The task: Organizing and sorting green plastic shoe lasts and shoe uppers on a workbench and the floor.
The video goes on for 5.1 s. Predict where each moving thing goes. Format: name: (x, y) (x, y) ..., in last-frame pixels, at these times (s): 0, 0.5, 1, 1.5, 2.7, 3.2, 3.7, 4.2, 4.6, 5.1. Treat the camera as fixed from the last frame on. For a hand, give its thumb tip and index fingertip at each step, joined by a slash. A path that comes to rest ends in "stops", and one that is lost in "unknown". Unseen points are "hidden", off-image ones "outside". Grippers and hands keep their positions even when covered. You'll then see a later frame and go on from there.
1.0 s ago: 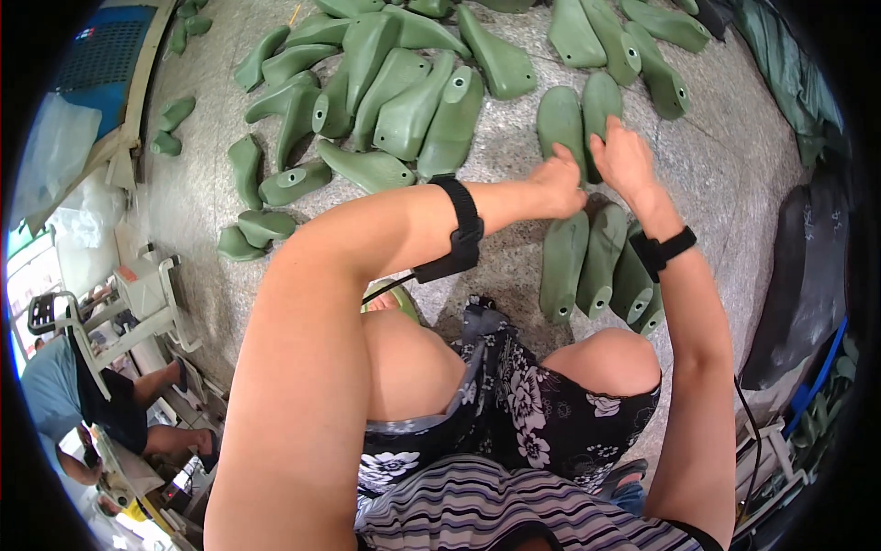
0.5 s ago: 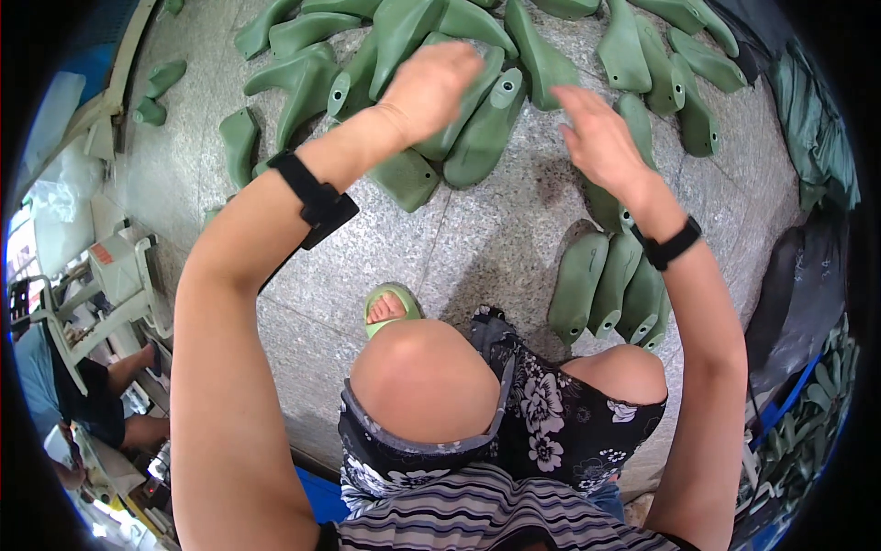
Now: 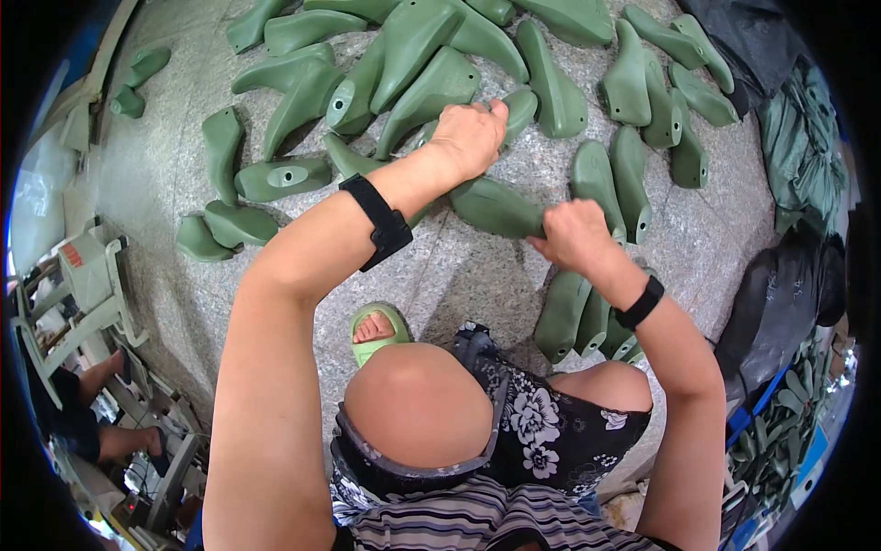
green plastic shoe last: (501, 209) (536, 200) (530, 203) (431, 199) (534, 180) stops
green plastic shoe last: (493, 127) (475, 184) (372, 260) (298, 263) (298, 263) (298, 263) (298, 263) (298, 263) (298, 263) (301, 255)
green plastic shoe last: (431, 95) (431, 95) (431, 95) (431, 95) (483, 190) stops
light green marked shoe last: (352, 161) (352, 161) (352, 161) (352, 161) (352, 161) (351, 167) (364, 121) (348, 165) stops
green plastic shoe last: (357, 91) (357, 91) (357, 91) (357, 91) (357, 91) (357, 91) (357, 91) (388, 78) (405, 216) (340, 270)
left hand: (491, 153)/(490, 110) (463, 233)/(461, 185) (359, 306)/(349, 266) (397, 167)/(378, 114) (438, 226)/(407, 180) (397, 210)/(359, 163) (396, 159)/(360, 123) (422, 93)/(374, 77) (394, 250)/(370, 233) (339, 280)/(312, 249)
right hand: (538, 241)/(554, 226) (539, 236)/(565, 220) (534, 234)/(559, 217) (451, 245)/(468, 212) (489, 239)/(488, 209) (505, 233)/(491, 219) (509, 230)/(493, 221) (506, 225)/(489, 217) (511, 226)/(496, 219) (514, 229)/(494, 220)

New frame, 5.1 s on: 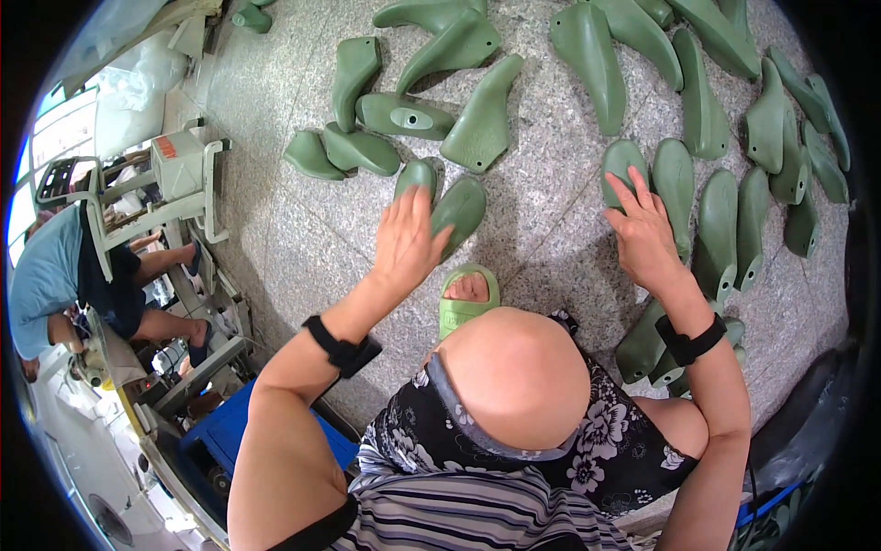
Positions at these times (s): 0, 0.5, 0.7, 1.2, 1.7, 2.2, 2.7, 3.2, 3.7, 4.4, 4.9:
green plastic shoe last: (414, 193) (411, 184) (411, 184) (411, 184) (411, 184) (410, 196) (411, 199) (410, 203) (406, 201) (408, 203) (403, 213)
light green marked shoe last: (483, 118) (507, 106) (525, 100) (553, 85) (553, 85) (553, 85) (553, 85) (465, 73) (472, 92) (547, 133) (673, 384)
green plastic shoe last: (456, 216) (467, 223) (467, 223) (467, 223) (467, 223) (447, 221) (443, 216) (440, 212) (436, 213) (443, 220) (444, 266)
green plastic shoe last: (591, 61) (591, 61) (591, 61) (599, 65) (553, 155) (557, 142) (557, 142) (563, 109) (571, 118) (574, 134) (708, 341)
left hand: (444, 230)/(426, 191) (531, 133)/(497, 83) (536, 137)/(515, 95) (606, 88)/(619, 69) (551, 119)/(573, 88) (420, 258)/(407, 228) (432, 252)/(409, 239) (435, 257)/(411, 252) (432, 258)/(408, 252) (434, 250)/(405, 242) (415, 284)/(389, 261)

